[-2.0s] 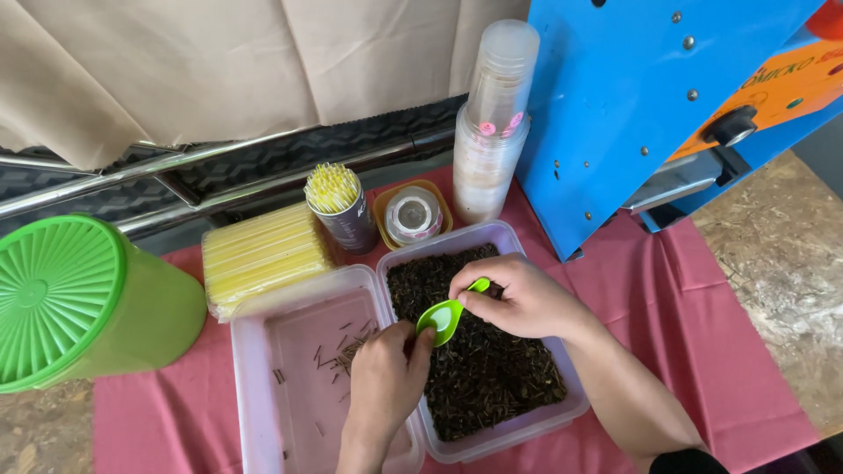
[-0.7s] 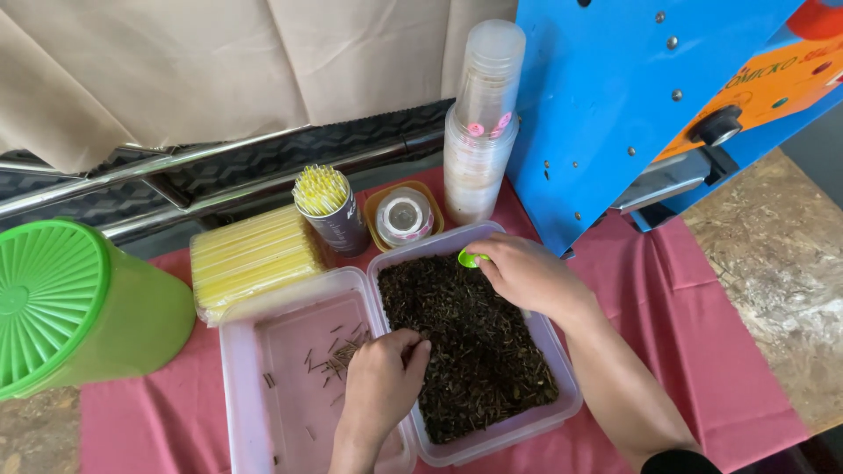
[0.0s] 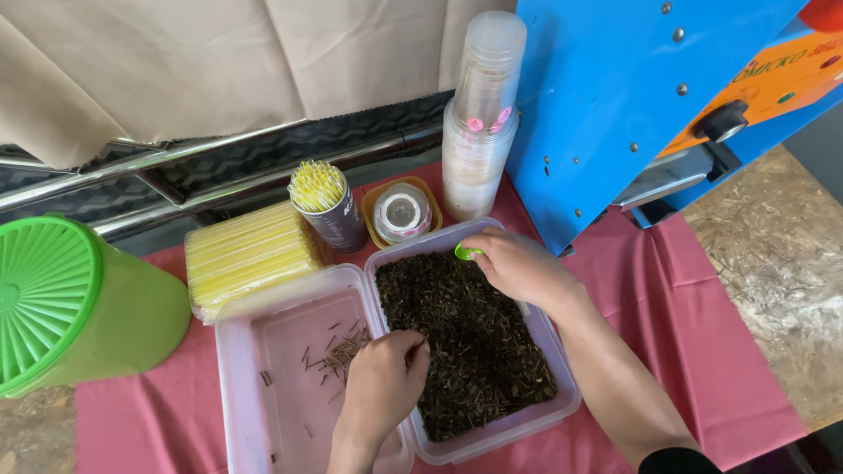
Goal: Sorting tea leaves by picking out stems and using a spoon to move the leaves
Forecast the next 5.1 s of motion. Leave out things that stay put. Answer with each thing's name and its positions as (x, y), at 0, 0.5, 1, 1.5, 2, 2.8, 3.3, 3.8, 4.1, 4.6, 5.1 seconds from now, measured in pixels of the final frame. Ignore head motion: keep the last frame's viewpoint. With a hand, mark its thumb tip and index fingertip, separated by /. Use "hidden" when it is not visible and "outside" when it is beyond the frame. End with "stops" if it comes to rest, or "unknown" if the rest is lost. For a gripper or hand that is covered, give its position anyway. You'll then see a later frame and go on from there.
green plastic spoon: (468, 252) (473, 264) (475, 267) (452, 298) (443, 313) (453, 307) (466, 291) (498, 286) (488, 330) (478, 336) (471, 334)
left hand: (420, 349)/(413, 369) (427, 355)/(420, 372) (432, 359)/(418, 374) (437, 337)/(421, 348) (422, 333)/(413, 359) (420, 337)/(427, 334) (420, 339)/(429, 331) (396, 347)/(405, 347) (402, 356)/(410, 352) (410, 361)/(408, 376) (410, 359)/(400, 379)
right hand: (478, 253)/(458, 250) (479, 255)/(471, 263) (482, 250)/(474, 253) (468, 276)/(455, 280) (458, 298)/(447, 303) (471, 307)/(455, 302) (480, 290)/(470, 283) (501, 270)/(503, 288) (486, 309)/(486, 319) (470, 306)/(485, 323) (464, 301)/(471, 319)

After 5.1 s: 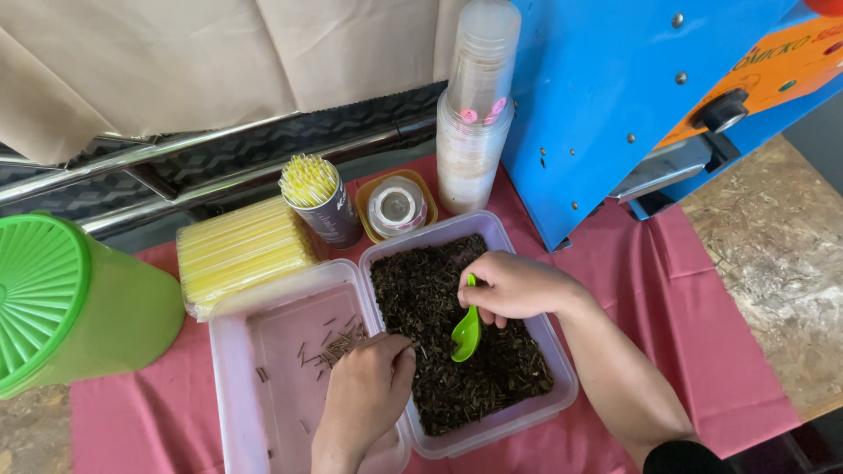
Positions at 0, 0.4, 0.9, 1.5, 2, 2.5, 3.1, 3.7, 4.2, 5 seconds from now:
green plastic spoon: (468, 328) (451, 290) (445, 280) (439, 286) (437, 294) (422, 314) (428, 307) (456, 270) (453, 274) (444, 273)
brown tea stem: hidden (431, 302) (430, 296) (425, 302) (418, 312) (410, 319) (401, 327) (381, 337) (369, 340) (339, 338)
left hand: (406, 353)/(397, 373) (392, 349)/(396, 358) (337, 348)/(345, 354) (302, 358)/(310, 368) (375, 351)/(379, 347) (406, 335)/(388, 360) (391, 338)/(395, 346) (382, 343)/(384, 344) (369, 348)/(370, 348) (329, 351)/(335, 343)
right hand: (461, 295)/(467, 313) (465, 264)/(455, 271) (463, 262)/(451, 265) (460, 271)/(448, 271) (457, 276)/(447, 277) (444, 301)/(431, 302) (449, 296)/(437, 292) (472, 275)/(456, 264) (469, 279)/(453, 268) (460, 278)/(444, 267)

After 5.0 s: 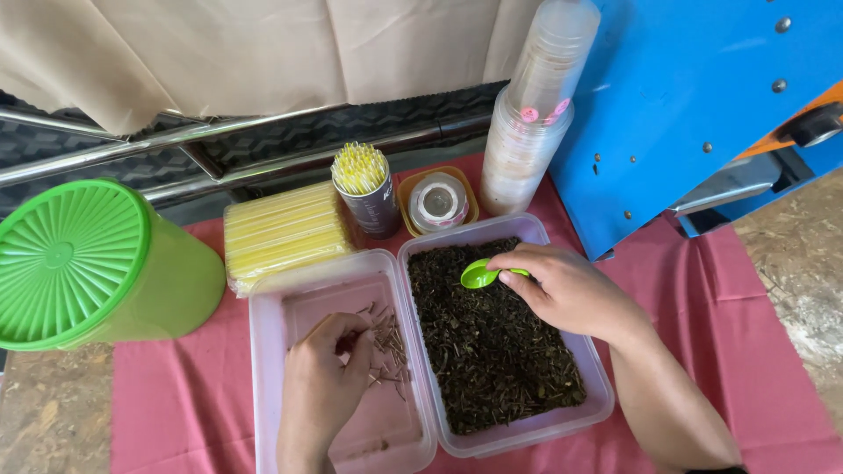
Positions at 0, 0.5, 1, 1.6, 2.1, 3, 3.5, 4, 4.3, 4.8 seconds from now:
green plastic spoon: (483, 273) (485, 271) (470, 266) (465, 274) (469, 273) (458, 310) (455, 316) (456, 309) (461, 300) (459, 308)
left hand: (363, 339)/(369, 333) (362, 335)/(358, 345) (380, 332)/(377, 342) (438, 364)/(428, 351) (437, 363)/(428, 352) (439, 334)/(418, 357) (434, 331)/(414, 358) (431, 332)/(427, 345) (432, 332)/(430, 341) (420, 331)/(425, 337)
right hand: (500, 279)/(484, 267) (499, 276)/(485, 265) (485, 269)/(471, 258) (480, 270)/(467, 262) (485, 259)/(475, 259) (482, 296)/(465, 294) (477, 303)/(461, 299) (480, 303)/(464, 294) (484, 303)/(470, 290) (485, 313)/(471, 300)

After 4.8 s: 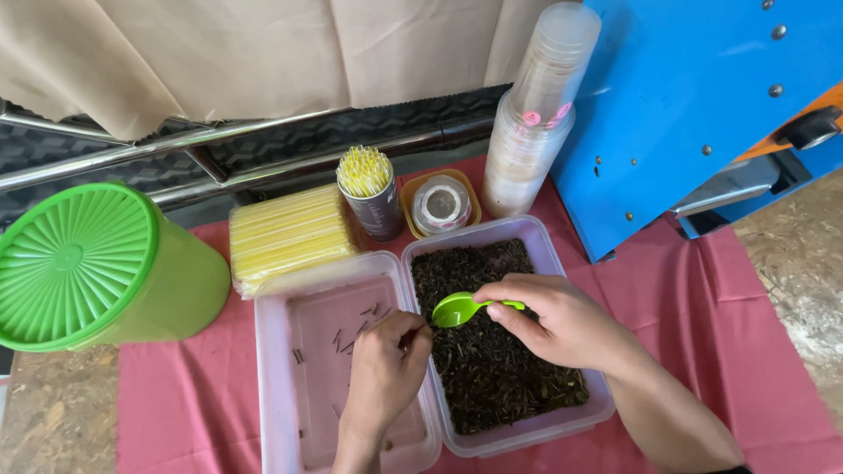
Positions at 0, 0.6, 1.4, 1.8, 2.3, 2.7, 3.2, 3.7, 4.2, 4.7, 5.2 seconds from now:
green plastic spoon: (462, 308) (475, 295) (480, 284) (492, 284) (485, 283) (481, 293) (484, 291) (485, 293) (480, 293) (479, 275) (477, 293)
left hand: (423, 331)/(428, 337) (374, 348)/(378, 363) (429, 345)/(424, 350) (427, 346)/(427, 346) (433, 347)/(429, 334) (430, 345)/(425, 331) stops
right hand: (488, 313)/(474, 300) (492, 302)/(478, 289) (495, 293)/(479, 284) (505, 277)/(496, 279) (496, 281)/(488, 281) (489, 290)/(483, 292) (491, 268)/(489, 274) (495, 265)/(490, 274) (491, 265)/(486, 275) (491, 267)/(485, 264) (482, 283)/(477, 284)

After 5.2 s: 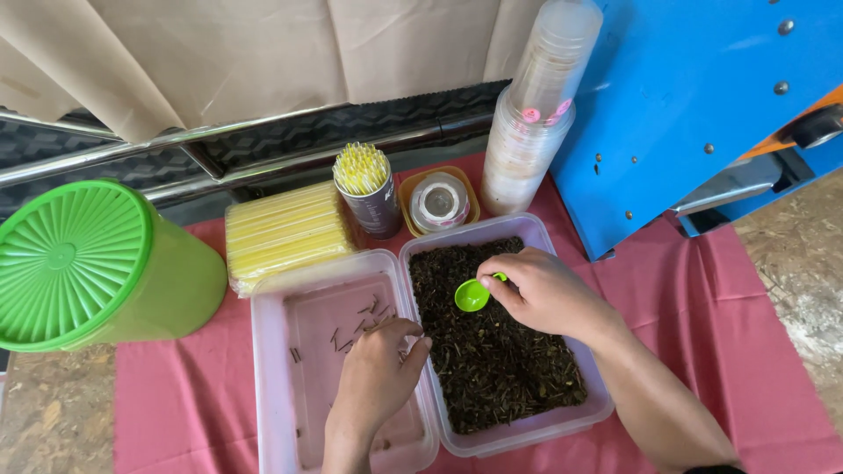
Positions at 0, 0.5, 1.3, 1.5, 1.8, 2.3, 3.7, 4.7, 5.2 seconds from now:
green plastic spoon: (476, 292) (477, 300) (478, 292) (476, 295) (473, 300) (476, 296) (484, 295) (443, 315) (442, 309)
brown tea stem: hidden hidden hidden hidden (458, 314) (452, 313) hidden (411, 330) (406, 333)
left hand: (425, 341)/(425, 335) (426, 340)/(425, 336) (425, 340)/(425, 334) (425, 341)/(423, 335) (425, 340)/(424, 336) (428, 343)/(425, 336) (433, 339)/(435, 336) (412, 335)/(413, 344) (423, 323)/(423, 329)
right hand: (480, 282)/(475, 283) (480, 286)/(477, 288) (491, 274)/(486, 281) (488, 277)/(484, 284) (479, 276)/(477, 282) (489, 271)/(484, 280) (494, 289)/(487, 285) (463, 312)/(444, 308) (461, 301)/(443, 300)

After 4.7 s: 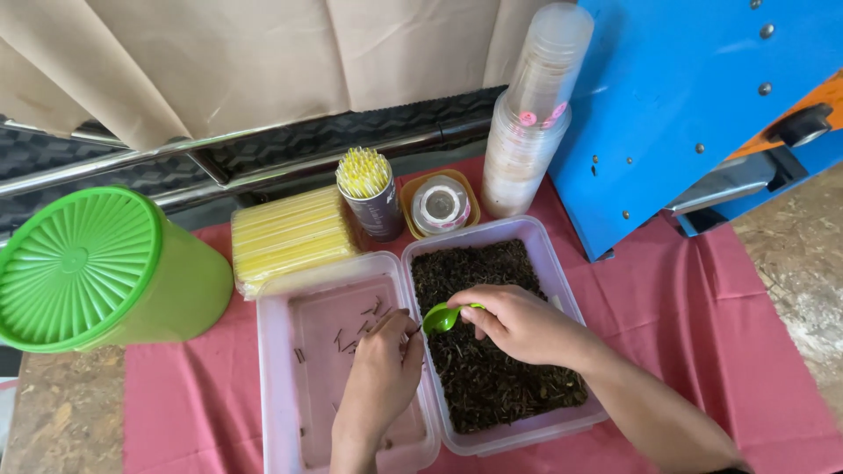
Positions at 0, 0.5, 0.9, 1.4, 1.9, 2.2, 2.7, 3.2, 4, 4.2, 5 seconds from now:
green plastic spoon: (445, 316) (444, 310) (447, 308) (501, 285) (507, 268) (502, 276) (499, 274) (487, 283) (481, 282) (473, 299) (463, 322)
left hand: (415, 335)/(415, 344) (425, 324)/(425, 330) (424, 321)/(425, 323) (400, 348)/(400, 350) (395, 350)/(380, 365) (428, 355)/(423, 335) (427, 353)/(424, 333) (426, 353)/(423, 335) (424, 352)/(424, 339) (424, 344)/(426, 340) (442, 344)/(433, 354)
right hand: (464, 312)/(446, 309) (462, 302)/(445, 301) (465, 300)/(446, 299) (521, 285)/(506, 272) (520, 259)/(513, 255) (516, 265)/(507, 265) (511, 262)/(504, 263) (503, 270)/(493, 269) (500, 261)/(489, 267) (499, 277)/(483, 282) (484, 304)/(469, 306)

